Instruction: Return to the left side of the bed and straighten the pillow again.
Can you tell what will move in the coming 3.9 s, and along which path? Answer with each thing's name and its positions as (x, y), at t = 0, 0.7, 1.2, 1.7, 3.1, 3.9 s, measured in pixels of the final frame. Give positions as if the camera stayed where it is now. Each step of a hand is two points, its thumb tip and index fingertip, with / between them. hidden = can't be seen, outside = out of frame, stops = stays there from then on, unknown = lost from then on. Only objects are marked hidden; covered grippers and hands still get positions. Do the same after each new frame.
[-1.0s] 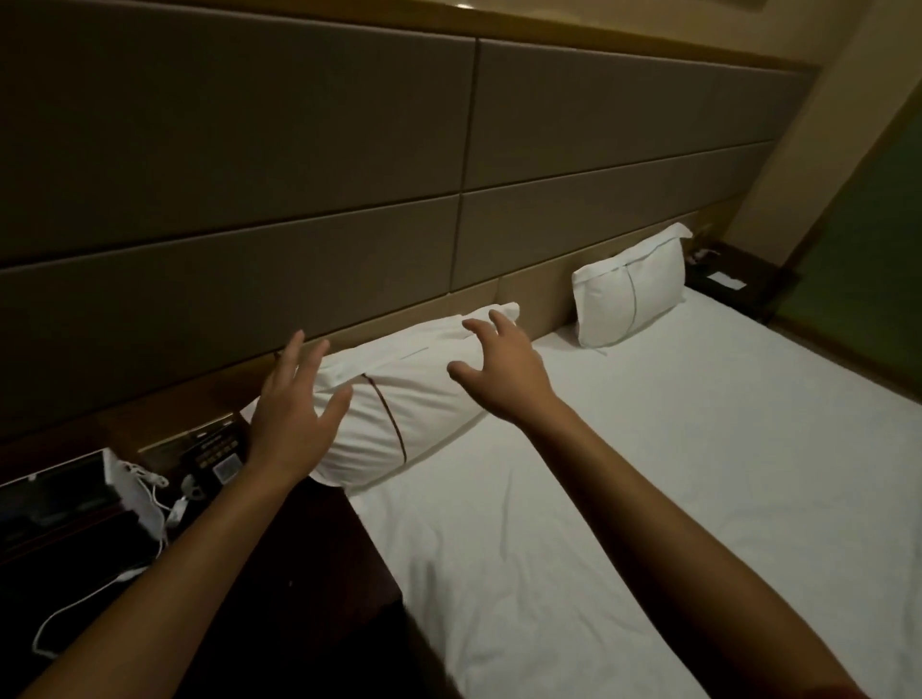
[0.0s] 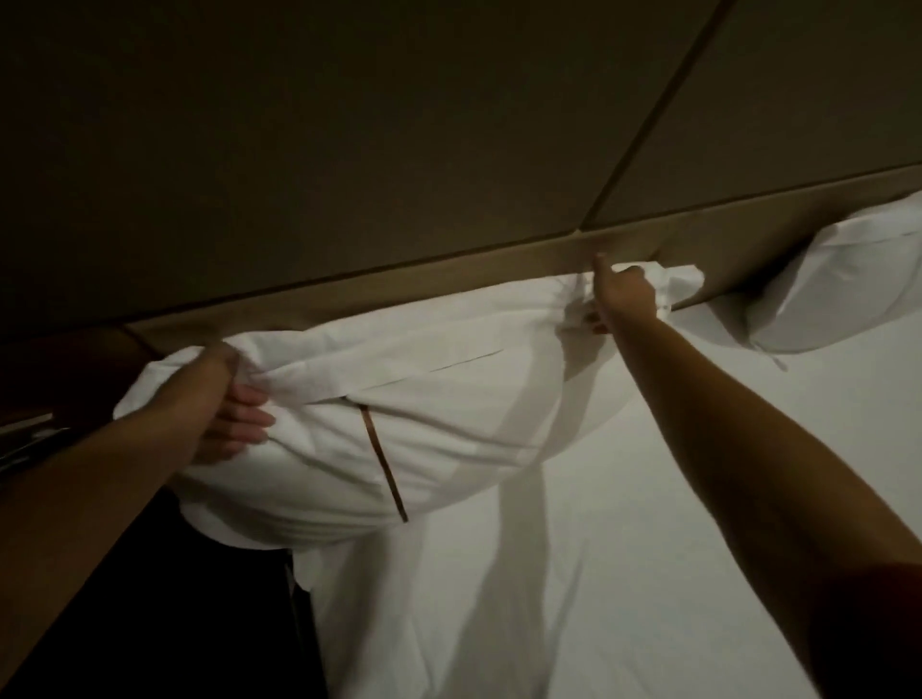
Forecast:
white pillow with brown stripe: (411, 404) (436, 401) (466, 400) (455, 397) (602, 349) (591, 329)
left hand: (242, 362)/(268, 410) (269, 365)/(293, 388) (275, 381)/(323, 432) (341, 454)/(268, 427) (505, 390)/(506, 436) (475, 280)/(479, 302)
right hand: (598, 254)/(607, 286) (644, 280)/(630, 287) (680, 284)/(663, 298) (646, 311)/(623, 331) (842, 231)/(809, 257) (821, 240)/(825, 248)

